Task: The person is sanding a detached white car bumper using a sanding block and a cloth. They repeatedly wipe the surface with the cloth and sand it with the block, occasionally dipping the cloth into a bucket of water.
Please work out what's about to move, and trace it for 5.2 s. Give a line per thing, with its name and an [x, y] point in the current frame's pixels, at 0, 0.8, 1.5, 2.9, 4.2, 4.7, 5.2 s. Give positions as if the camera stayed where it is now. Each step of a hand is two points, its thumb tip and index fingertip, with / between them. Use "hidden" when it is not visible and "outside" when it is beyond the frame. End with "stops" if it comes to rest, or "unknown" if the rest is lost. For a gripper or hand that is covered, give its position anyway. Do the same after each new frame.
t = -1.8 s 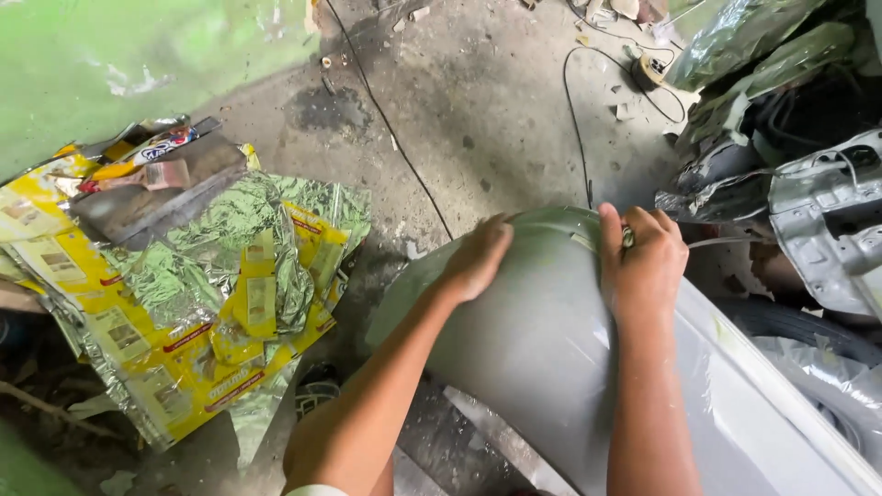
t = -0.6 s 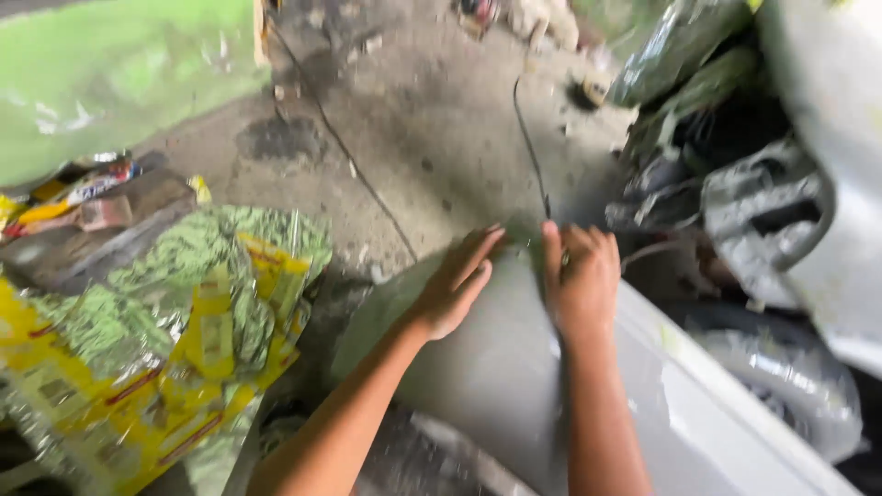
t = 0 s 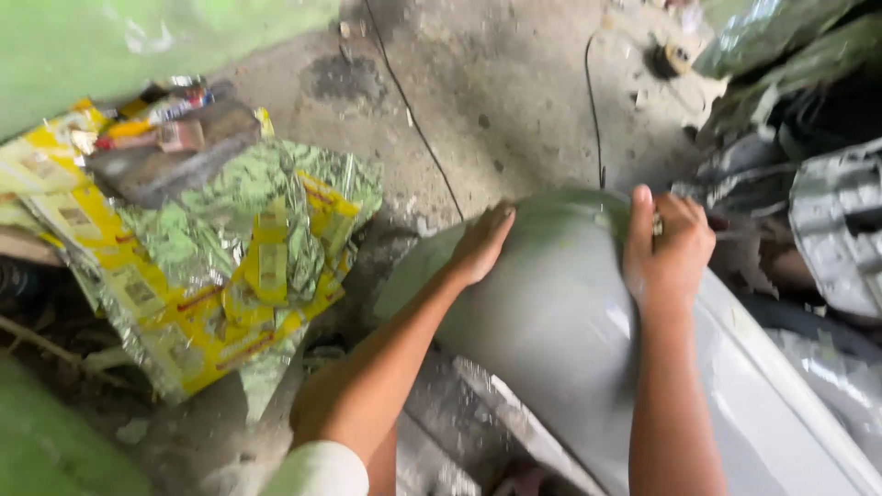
olive-brown sandpaper sheet: hidden [635, 273] [779, 435] hidden [780, 449] outside [626, 304]
crumpled grey-green cloth: [659, 225] outside outside outside outside outside outside
left hand: [524, 203]/[519, 192] [668, 310]/[664, 236] outside/[815, 456] outside [798, 492]/[818, 463] outside [645, 302]/[646, 250]
right hand: [642, 190]/[643, 221] outside outside outside outside outside outside

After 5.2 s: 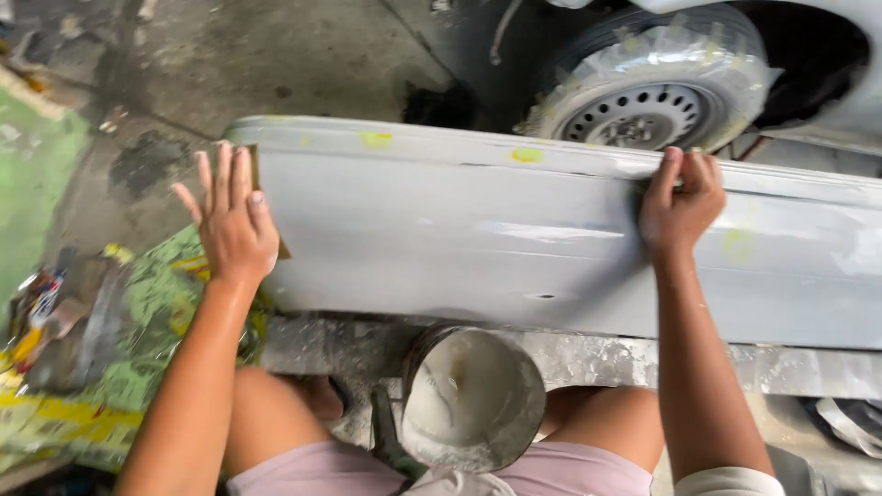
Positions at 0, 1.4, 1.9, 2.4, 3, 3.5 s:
olive-brown sandpaper sheet: [258, 201] [302, 246] [432, 185] [647, 226] [327, 195] [570, 248]
crumpled grey-green cloth: [679, 180] hidden [720, 178] [756, 197] [732, 191] [727, 188]
left hand: [251, 193]/[241, 150] [340, 258]/[316, 223] [462, 218]/[470, 172] [659, 267]/[685, 226] [368, 222]/[366, 177] [571, 271]/[606, 254]
right hand: [678, 150]/[678, 190] [232, 167]/[240, 157] [723, 149]/[716, 190] [833, 178]/[772, 183] [797, 170]/[740, 176] [792, 168]/[742, 174]

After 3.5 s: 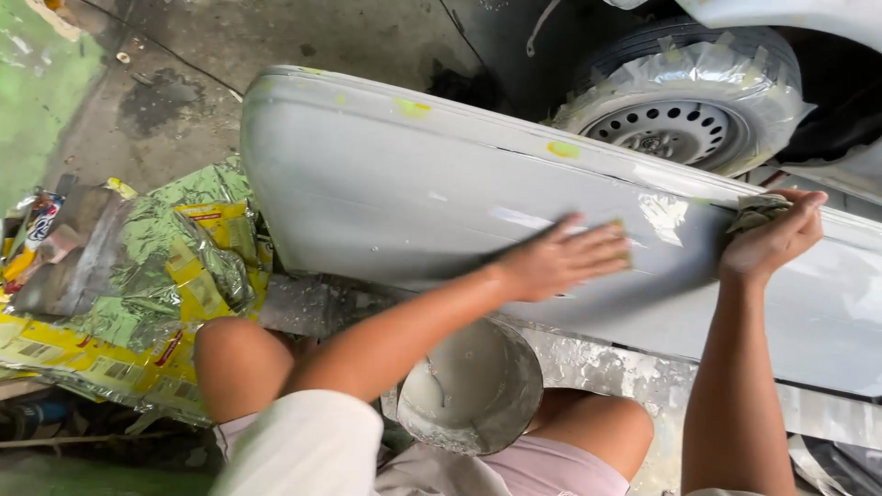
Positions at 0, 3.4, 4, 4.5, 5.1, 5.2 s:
olive-brown sandpaper sheet: [593, 249] [391, 157] [658, 215] [408, 162] [544, 180] [391, 159]
crumpled grey-green cloth: [759, 214] [769, 217] [775, 211] [770, 217] [789, 225] [787, 224]
left hand: [588, 272]/[629, 261] [407, 189]/[409, 144] [654, 261]/[689, 222] [424, 204]/[428, 156] [543, 216]/[567, 181] [397, 193]/[405, 144]
right hand: [832, 203]/[777, 202] [806, 206]/[781, 201] [836, 199]/[787, 202] [840, 208]/[780, 203] [867, 222]/[800, 210] [865, 223]/[796, 209]

